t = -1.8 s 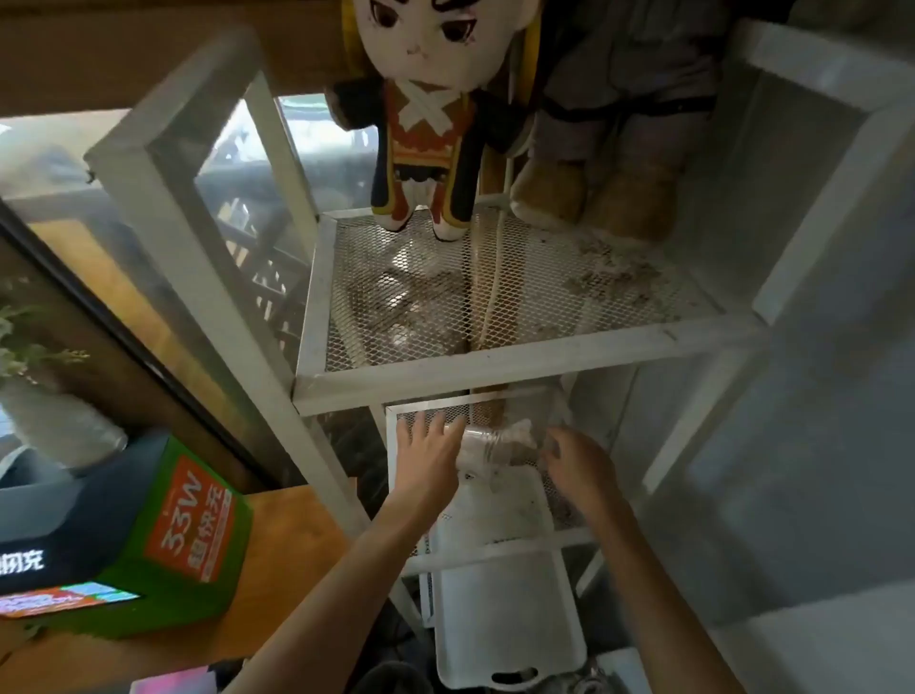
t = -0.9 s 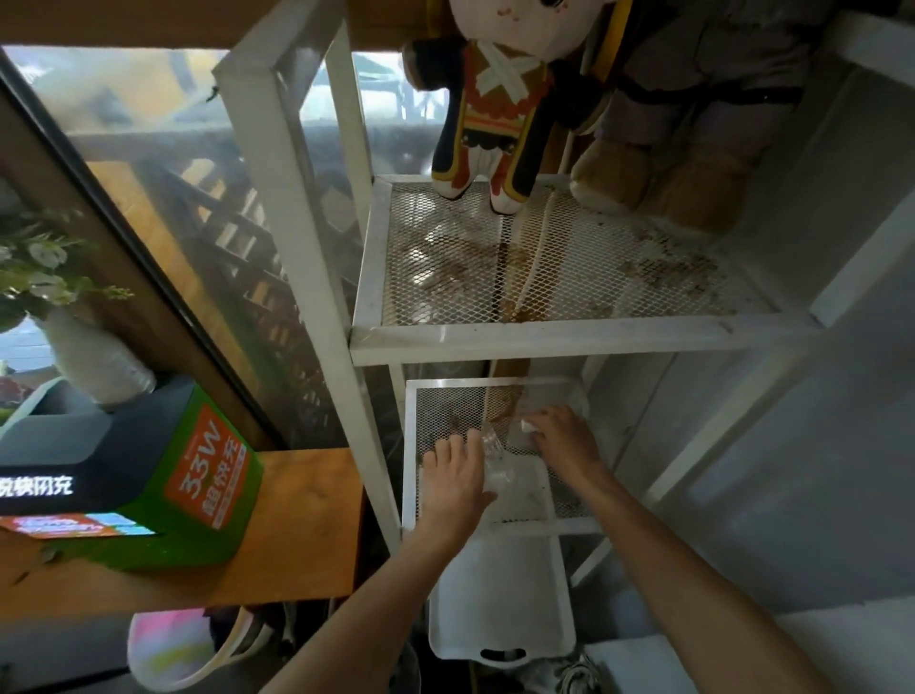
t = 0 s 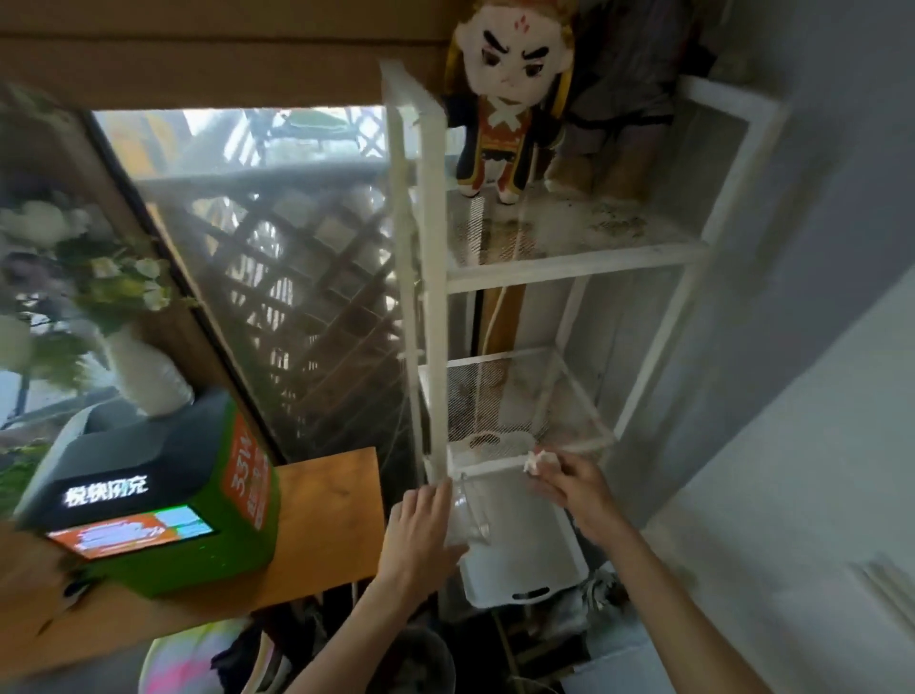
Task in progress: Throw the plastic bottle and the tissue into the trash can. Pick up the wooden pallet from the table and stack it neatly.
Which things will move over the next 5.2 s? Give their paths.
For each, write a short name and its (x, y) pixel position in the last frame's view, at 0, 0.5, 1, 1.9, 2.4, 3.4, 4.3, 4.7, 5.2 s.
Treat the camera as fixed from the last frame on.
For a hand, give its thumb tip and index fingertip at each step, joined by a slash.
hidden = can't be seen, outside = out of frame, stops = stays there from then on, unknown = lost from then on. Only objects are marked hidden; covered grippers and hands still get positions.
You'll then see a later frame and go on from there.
clear plastic bottle: (460, 512) (360, 622) (374, 663) (399, 689) (389, 670) hidden hidden hidden hidden
crumpled white tissue: (540, 464) (386, 595) (411, 629) outside hidden hidden hidden hidden hidden
left hand: (473, 537)/(450, 471) (365, 652)/(349, 576) (371, 685)/(351, 627) (404, 666)/outside outside outside unknown
right hand: (537, 467)/(534, 453) (382, 603)/(392, 581) (412, 640)/(417, 622) (425, 691)/(421, 681) (400, 671)/(407, 668) outside unknown

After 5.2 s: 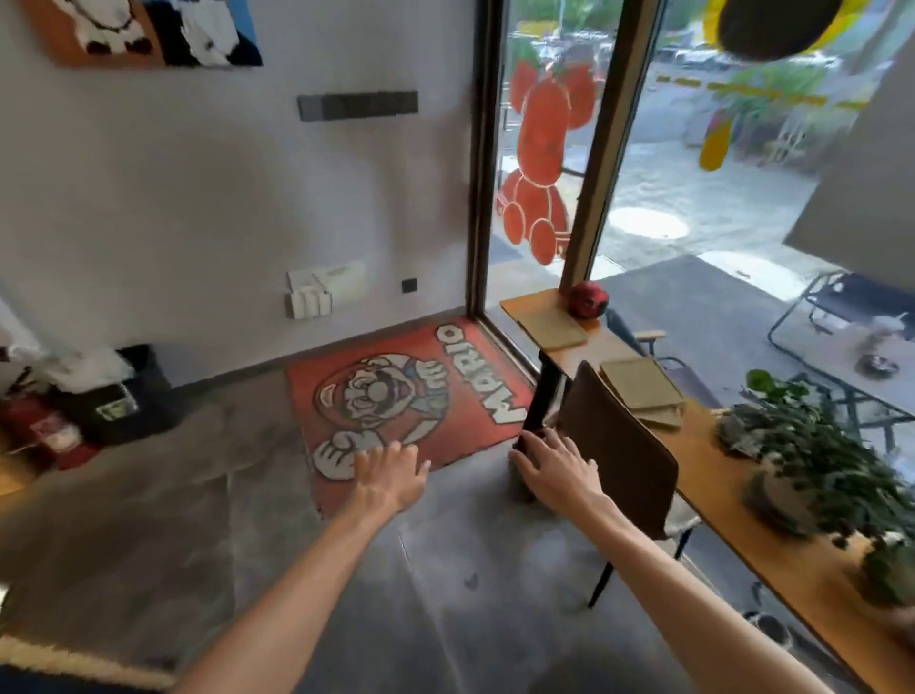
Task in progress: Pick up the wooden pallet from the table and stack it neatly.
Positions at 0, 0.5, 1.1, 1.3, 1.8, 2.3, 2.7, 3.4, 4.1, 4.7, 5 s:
square wooden tray: (642, 382) (642, 382) (642, 382) (642, 382) (642, 382) (642, 382) (642, 382) (642, 382) (642, 382) (639, 377) (601, 346)
left hand: (427, 460)/(409, 459) (507, 343)/(497, 345) (524, 290)/(521, 296) (540, 289)/(537, 297) (543, 290)/(536, 297) (540, 309)/(536, 312) (549, 312)/(546, 317) (542, 335)/(559, 321) (584, 329)/(583, 333) (627, 351)/(622, 356) (587, 324)/(585, 330)
right hand: (512, 451)/(523, 432) (580, 351)/(594, 351) (568, 299)/(577, 309) (576, 302)/(582, 316) (577, 313)/(580, 326) (573, 324)/(579, 344) (583, 329)/(593, 345) (549, 341)/(578, 337) (620, 347)/(616, 352) (651, 398)/(661, 408) (614, 363)/(623, 369)

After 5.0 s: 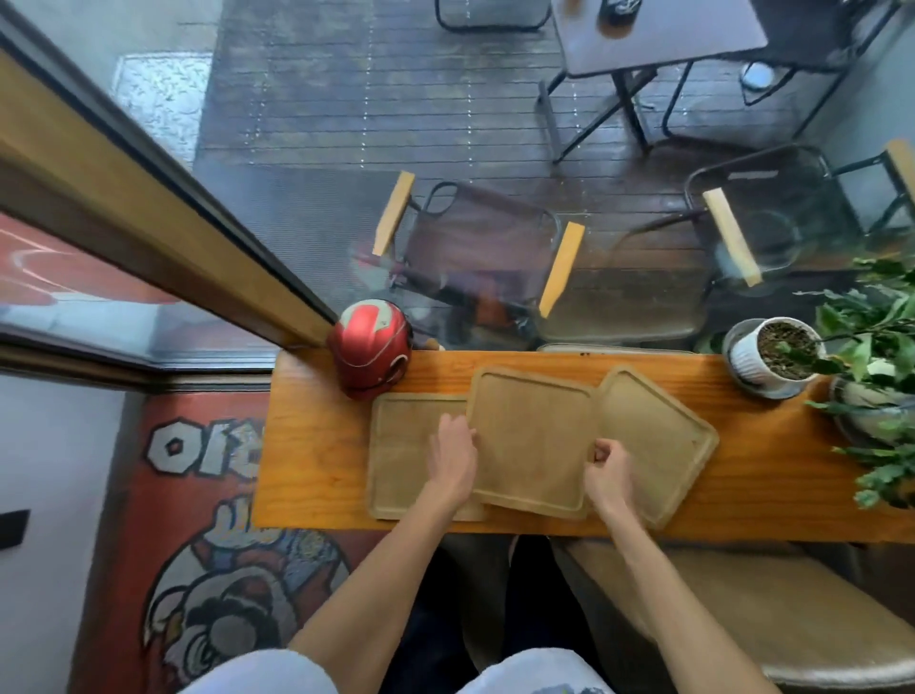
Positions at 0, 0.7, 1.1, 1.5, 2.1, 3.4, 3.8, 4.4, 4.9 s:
square wooden tray: (422, 456) (427, 459) (429, 461) (432, 462) (447, 464) (470, 473) (470, 473) (470, 473) (471, 483)
square wooden tray: (532, 442) (431, 458) (433, 456) (431, 456) (446, 460) (470, 470) (470, 470) (470, 470) (472, 480)
square wooden tray: (646, 444) (646, 444) (646, 444) (646, 444) (646, 444) (648, 446) (594, 422) (470, 470) (471, 477)
left hand: (467, 428)/(470, 432) (367, 480)/(372, 463) (367, 474)/(365, 444) (371, 467)/(368, 450) (385, 474)/(381, 458) (614, 426)/(600, 400) (566, 416)/(536, 377) (435, 506)/(406, 461) (420, 501)/(410, 466)
right hand: (590, 464)/(596, 444) (485, 471)/(497, 449) (480, 471)/(502, 444) (486, 477)/(502, 442) (491, 475)/(512, 448) (690, 476)/(715, 478) (632, 462)/(652, 432) (522, 485)/(540, 449) (515, 488)/(533, 456)

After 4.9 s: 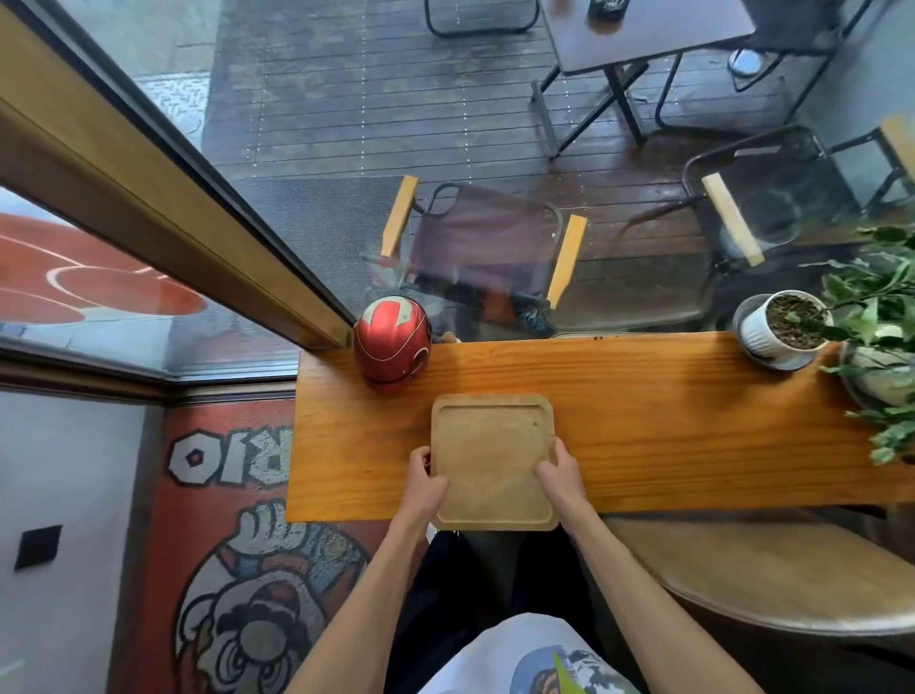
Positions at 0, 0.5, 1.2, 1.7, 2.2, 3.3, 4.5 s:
square wooden tray: (495, 467) (495, 458) (498, 443) (499, 458) (513, 409) (509, 425) (507, 438)
square wooden tray: (495, 464) (495, 455) (498, 441) (499, 457) (513, 422) (509, 437) (507, 453)
square wooden tray: (493, 461) (494, 452) (498, 438) (499, 453) (514, 432) (509, 450) (508, 467)
left hand: (446, 486)/(434, 454) (448, 487)/(430, 434) (441, 449)/(425, 425) (450, 457)/(430, 431) (452, 448)/(446, 410) (451, 422)/(457, 407) (463, 483)/(436, 421)
right hand: (538, 468)/(552, 438) (537, 465)/(556, 424) (549, 439)/(559, 430) (528, 446)/(546, 433) (552, 441)/(562, 407) (575, 435)/(568, 401) (543, 469)/(574, 410)

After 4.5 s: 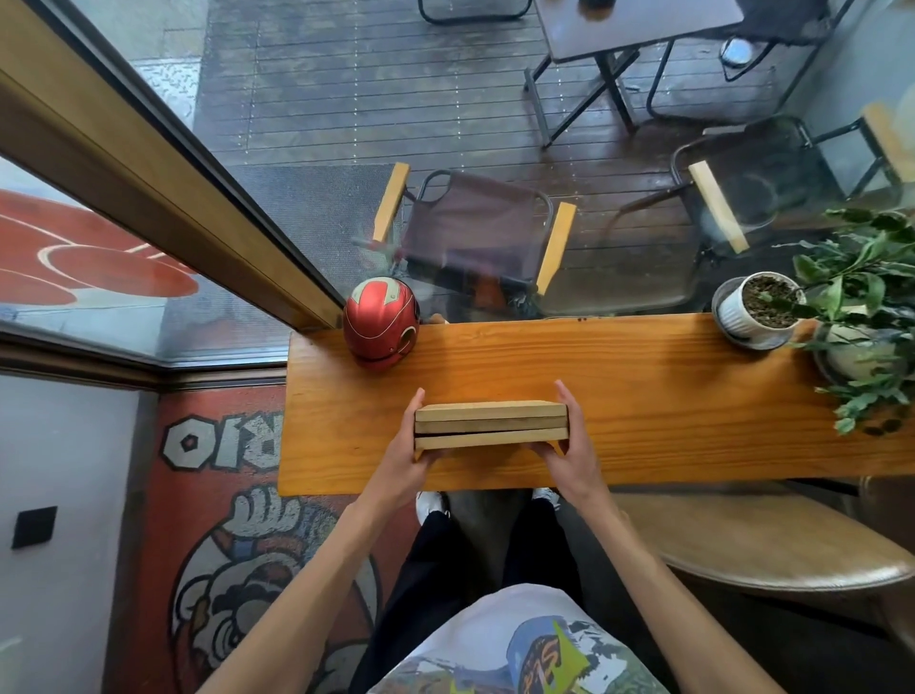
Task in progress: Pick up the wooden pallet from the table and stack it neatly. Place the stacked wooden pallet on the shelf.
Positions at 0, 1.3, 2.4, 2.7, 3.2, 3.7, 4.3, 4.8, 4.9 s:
square wooden tray: (490, 411) (505, 433) (501, 430) (501, 430) (488, 435) (568, 459) outside hidden hidden
square wooden tray: (490, 425) (505, 430) (501, 429) (501, 428) (488, 431) (569, 452) outside hidden hidden
square wooden tray: (490, 438) (503, 427) (501, 426) (501, 425) (488, 426) (571, 442) outside hidden hidden
left hand: (447, 454)/(422, 395) (459, 417)/(448, 444) (445, 411)/(421, 398) (466, 412)/(435, 422) (444, 410)/(423, 422) (520, 406)/(509, 375) outside unknown
right hand: (523, 439)/(554, 384) (550, 408)/(557, 408) (560, 408)/(580, 399) (536, 406)/(563, 412) (541, 397)/(550, 415) (670, 444)/(672, 426) outside unknown

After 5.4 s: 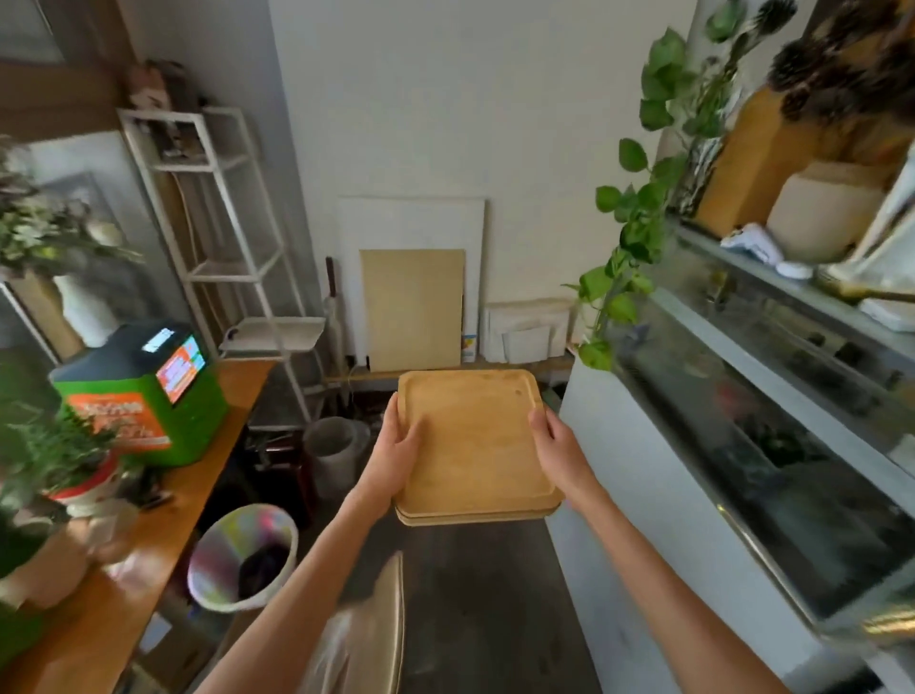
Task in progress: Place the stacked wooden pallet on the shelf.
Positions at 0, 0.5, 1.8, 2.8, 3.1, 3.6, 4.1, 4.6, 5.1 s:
square wooden tray: (473, 454) (455, 318) (315, 238) (246, 243) stops
square wooden tray: (473, 448) (453, 314) (313, 237) (245, 243) stops
square wooden tray: (472, 442) (452, 311) (311, 236) (243, 242) (238, 247) (240, 245) stops
left hand: (427, 412)/(402, 387) (419, 297)/(392, 298) (302, 235)/(277, 245) (219, 242)/(212, 254) (219, 247)/(208, 260) (228, 251)/(214, 258) (237, 252)/(219, 260) (240, 257)/(221, 260) (263, 261)/(228, 257)
right hand: (533, 405)/(528, 403) (473, 283)/(479, 287) (312, 224)/(311, 234) (238, 237)/(240, 243) (232, 241)/(235, 247) (235, 238)/(235, 245) (251, 240)/(242, 240) (252, 243)/(243, 240) (271, 251)/(254, 238)

